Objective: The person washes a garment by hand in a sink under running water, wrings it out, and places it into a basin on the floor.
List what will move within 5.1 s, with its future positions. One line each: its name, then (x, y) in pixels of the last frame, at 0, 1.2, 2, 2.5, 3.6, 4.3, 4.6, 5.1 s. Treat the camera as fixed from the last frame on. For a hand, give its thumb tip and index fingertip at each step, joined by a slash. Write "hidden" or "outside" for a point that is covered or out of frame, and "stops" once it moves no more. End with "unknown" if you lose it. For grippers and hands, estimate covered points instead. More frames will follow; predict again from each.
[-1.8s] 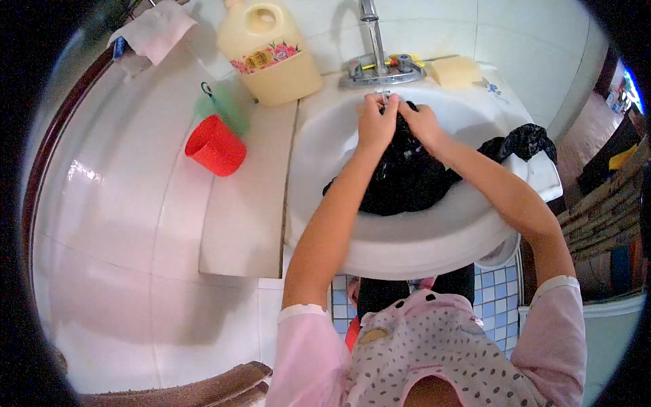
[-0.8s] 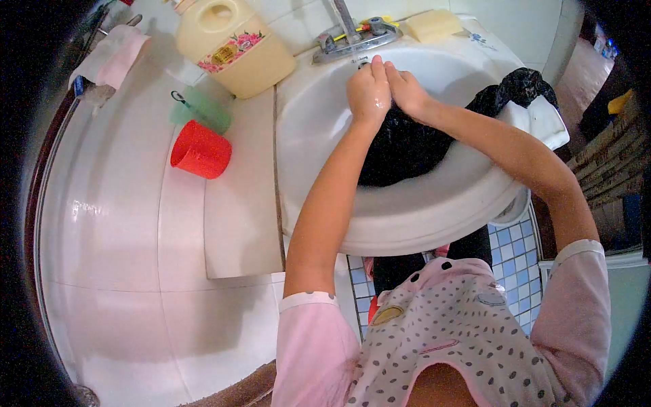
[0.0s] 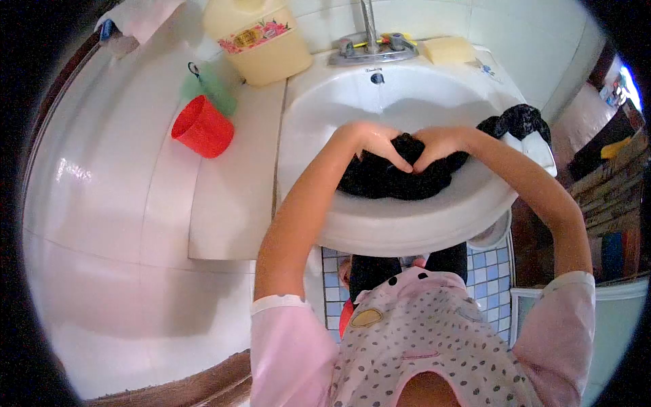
black garment: (401, 173) (408, 160) (413, 160) (424, 166) (429, 165) (416, 170) stops
left hand: (408, 172)/(403, 149) (394, 153)/(374, 144) (400, 151)/(400, 141) (410, 161)/(413, 141) (414, 149)/(410, 131) (381, 138)/(376, 136) (379, 148)/(376, 140) (377, 149)/(372, 138)
right hand: (418, 171)/(413, 163) (405, 71)/(410, 53) (405, 47)/(411, 52) (410, 47)/(411, 49) (411, 49)/(410, 43) (400, 138)/(403, 133) (386, 130)/(382, 121) (392, 143)/(384, 137)

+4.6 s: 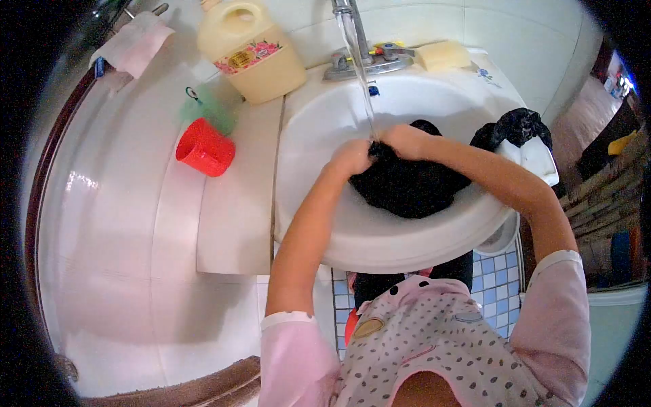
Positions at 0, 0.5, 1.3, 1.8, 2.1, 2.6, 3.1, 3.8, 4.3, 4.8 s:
black garment: (409, 180) (408, 179) (412, 176) (412, 177) (414, 178) (411, 173) (401, 173) stops
left hand: (375, 161)/(373, 153) (373, 163)/(369, 152) (385, 154)/(383, 153) (376, 158)/(372, 155) (376, 155)/(377, 141) (377, 148)/(377, 142) (358, 153)/(365, 134) (354, 129)/(348, 125) (365, 155)/(369, 150) (372, 170)/(374, 144)
right hand: (381, 144)/(377, 135) (387, 157)/(380, 150) (398, 148)/(393, 142) (400, 152)/(394, 143) (404, 149)/(398, 139) (400, 136)/(397, 127) (360, 145)/(365, 140) (403, 122)/(405, 117) (401, 147)/(389, 145) (396, 150)/(391, 130)

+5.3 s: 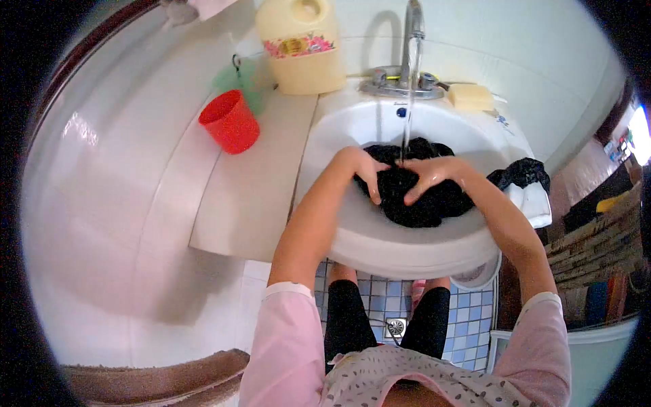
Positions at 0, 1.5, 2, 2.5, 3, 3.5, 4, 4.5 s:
black garment: (415, 188) (410, 189) (410, 189) (417, 197) (407, 182) (403, 177) (402, 182) (398, 190)
left hand: (379, 197)/(388, 172) (402, 163)/(400, 161) (382, 173)/(378, 162) (421, 188)/(400, 184) (402, 168)/(390, 158) (403, 124)/(411, 125) (407, 142)/(405, 146) (409, 148)/(401, 156)
right hand: (409, 203)/(402, 168) (421, 178)/(419, 157) (474, 151)/(472, 130) (542, 158)/(543, 148) (428, 115)/(420, 103) (425, 130)/(417, 130) (406, 139)/(411, 146) (403, 180)/(400, 164)

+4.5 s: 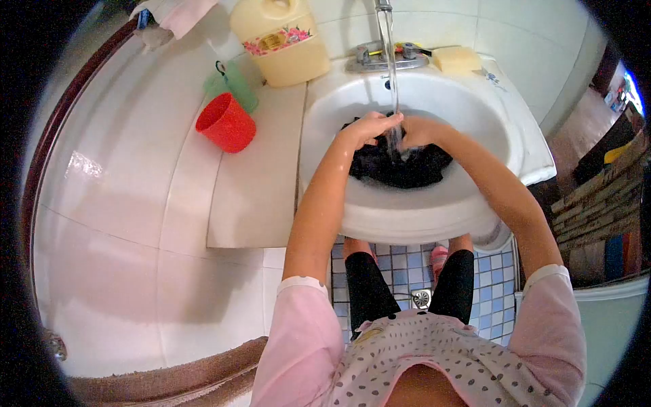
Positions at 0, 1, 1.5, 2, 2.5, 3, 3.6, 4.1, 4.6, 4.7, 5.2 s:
left hand: (401, 117)/(396, 127) (376, 112)/(371, 104) (375, 114)/(368, 111) (398, 136)/(390, 123) (382, 131)/(377, 116) (385, 127)/(374, 130) (394, 125)/(387, 119) (393, 145)/(386, 126) (397, 147)/(393, 123) (395, 143)/(389, 122) (389, 144)/(386, 136)
right hand: (401, 149)/(396, 134) (402, 131)/(408, 118) (401, 137)/(406, 117) (407, 143)/(407, 129) (403, 136)/(409, 123) (401, 132)/(414, 138) (405, 132)/(403, 123) (397, 139)/(401, 136) (405, 140)/(406, 115) (407, 145)/(404, 124) (406, 150)/(402, 123)

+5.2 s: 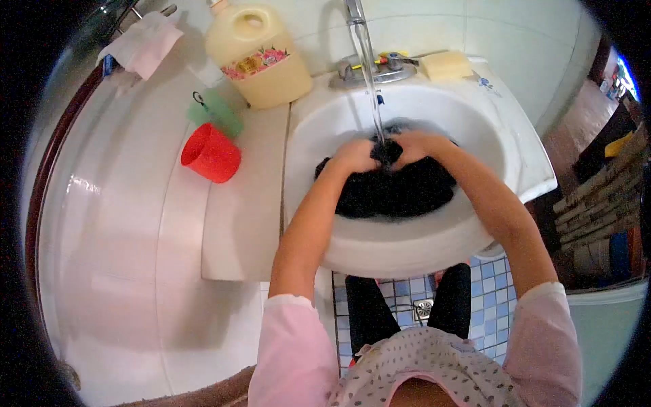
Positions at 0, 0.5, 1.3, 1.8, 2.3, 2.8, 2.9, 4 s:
black garment: (392, 185) (397, 182) (402, 201) (404, 200) (417, 179) (408, 176) (409, 178) (405, 194)
chrome tap handle with blue dot: (395, 61) (395, 61) (395, 61) (395, 61) (395, 61) (399, 65) (397, 63) (395, 47)
left hand: (378, 164)/(375, 155) (393, 197)/(375, 161) (390, 199)/(384, 192) (390, 201)/(381, 178) (381, 198)/(377, 169) (402, 217)/(393, 173) (402, 219)/(393, 175) (390, 240)/(379, 196)
right hand: (395, 171)/(390, 140) (402, 179)/(404, 155) (409, 189)/(415, 176) (412, 187)/(412, 171) (423, 126)/(415, 106) (405, 75)/(409, 77) (398, 76)/(401, 78) (386, 154)/(385, 145)

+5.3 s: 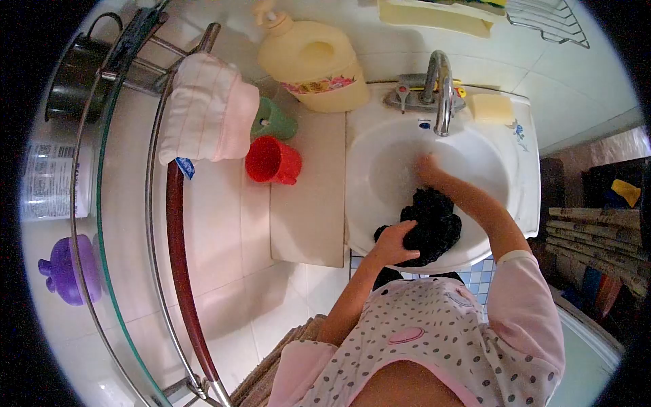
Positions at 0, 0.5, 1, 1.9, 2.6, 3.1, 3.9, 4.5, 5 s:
black garment: (428, 227) (428, 226) (429, 224) (429, 221) (421, 196) (420, 179) (426, 176) (451, 198) (453, 202)
small white soap bar: hidden hidden (513, 138) hidden (510, 154) stops
left hand: (415, 254)/(412, 223) (416, 254)/(413, 221) (416, 252)/(412, 219) (420, 247)/(412, 216) (403, 175)/(394, 173) (425, 178)/(412, 164) (418, 169)/(410, 164) (443, 220)/(436, 204) (450, 225)/(445, 207)
right hand: (420, 176)/(420, 169) (427, 173)/(423, 165) (512, 147)/(512, 130) (457, 110)/(451, 87) (435, 175)/(441, 181) (429, 179)/(450, 159) (459, 116)/(471, 93) (458, 98)/(443, 87) (457, 98)/(444, 92)

